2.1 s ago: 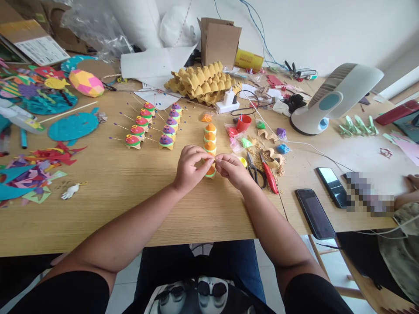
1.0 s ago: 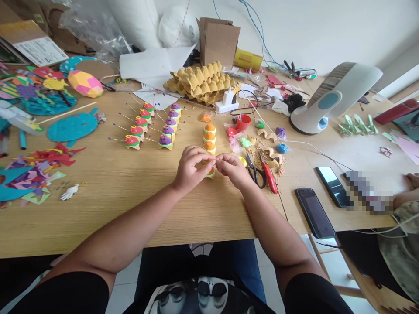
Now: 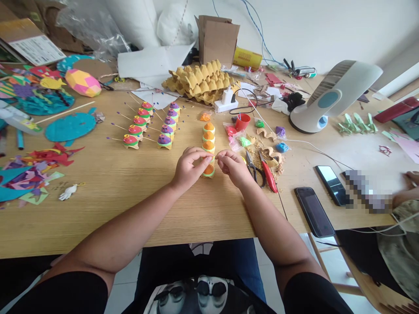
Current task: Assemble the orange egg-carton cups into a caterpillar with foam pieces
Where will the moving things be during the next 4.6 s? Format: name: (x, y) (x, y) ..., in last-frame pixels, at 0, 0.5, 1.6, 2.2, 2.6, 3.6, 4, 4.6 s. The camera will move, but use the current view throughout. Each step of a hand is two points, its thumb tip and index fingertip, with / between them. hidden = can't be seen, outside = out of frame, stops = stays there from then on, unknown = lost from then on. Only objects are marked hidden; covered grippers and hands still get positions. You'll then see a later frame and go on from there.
right hand: (218, 156)/(218, 158) (215, 157)/(215, 161) (218, 154)/(215, 158) (212, 160)/(213, 164) (211, 161)/(212, 166) stops

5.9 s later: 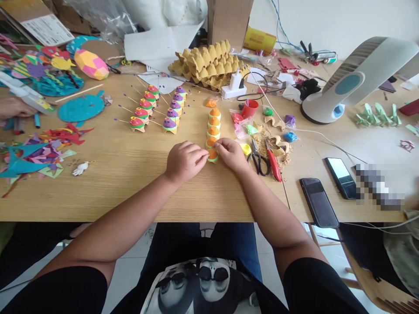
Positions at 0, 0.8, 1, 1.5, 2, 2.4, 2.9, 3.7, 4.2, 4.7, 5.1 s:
left hand: (206, 154)/(207, 155) (204, 151)/(206, 152) (207, 153)/(207, 151) (210, 154)/(208, 149) (203, 149)/(206, 147) (206, 150)/(208, 148) (206, 150)/(209, 148) (211, 156)/(210, 150) (207, 151)/(207, 152) (204, 150)/(207, 145) (205, 152)/(207, 145)
right hand: (215, 144)/(214, 148) (215, 143)/(214, 148) (215, 142)/(214, 147) (213, 144)/(213, 150) (213, 142)/(214, 146) (216, 140)/(222, 151) (217, 141)/(216, 153) (209, 148)/(214, 162) (209, 148)/(212, 159) (210, 147)/(210, 153) (210, 148)/(210, 153)

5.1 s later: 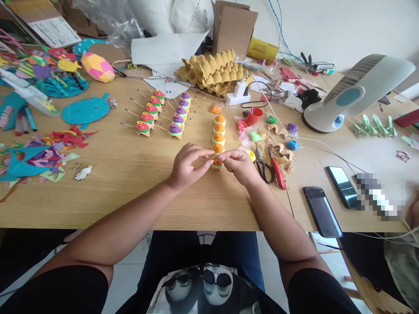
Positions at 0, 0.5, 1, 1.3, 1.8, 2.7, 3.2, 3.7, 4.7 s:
left hand: (212, 159)/(214, 153) (210, 159)/(215, 154) (211, 159)/(215, 156) (201, 150)/(206, 156) (211, 157)/(209, 158) (210, 158)/(211, 157) (215, 162)/(214, 159) (213, 160)/(213, 160) (212, 159)/(213, 155)
right hand: (218, 156)/(216, 160) (219, 155)/(217, 161) (216, 158)/(216, 161) (218, 153)/(217, 157) (219, 152)/(219, 156) (220, 154)/(219, 162) (214, 160)/(215, 167) (224, 149)/(214, 163) (218, 155)/(217, 162)

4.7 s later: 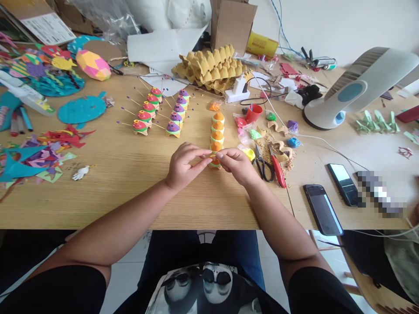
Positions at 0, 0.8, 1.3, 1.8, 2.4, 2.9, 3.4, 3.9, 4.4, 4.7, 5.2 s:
right hand: (216, 153)/(216, 160) (215, 155)/(215, 158) (215, 156)/(216, 158) (214, 157)/(216, 161) (213, 159)/(215, 162) (214, 158)/(215, 162) (213, 159)/(213, 161) (221, 149)/(225, 159) (222, 151)/(221, 155) (223, 150)/(222, 157) (217, 152)/(215, 164)

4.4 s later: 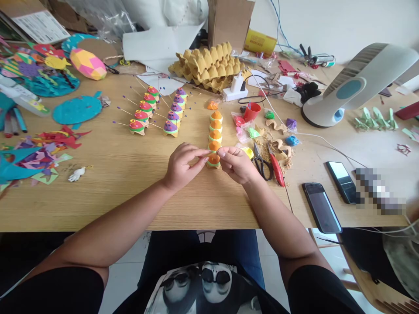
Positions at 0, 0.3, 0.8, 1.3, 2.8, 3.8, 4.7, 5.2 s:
right hand: (219, 151)/(219, 155) (220, 149)/(220, 156) (214, 152)/(213, 164) (216, 147)/(216, 167) (215, 151)/(214, 158) (212, 155)/(211, 159) stops

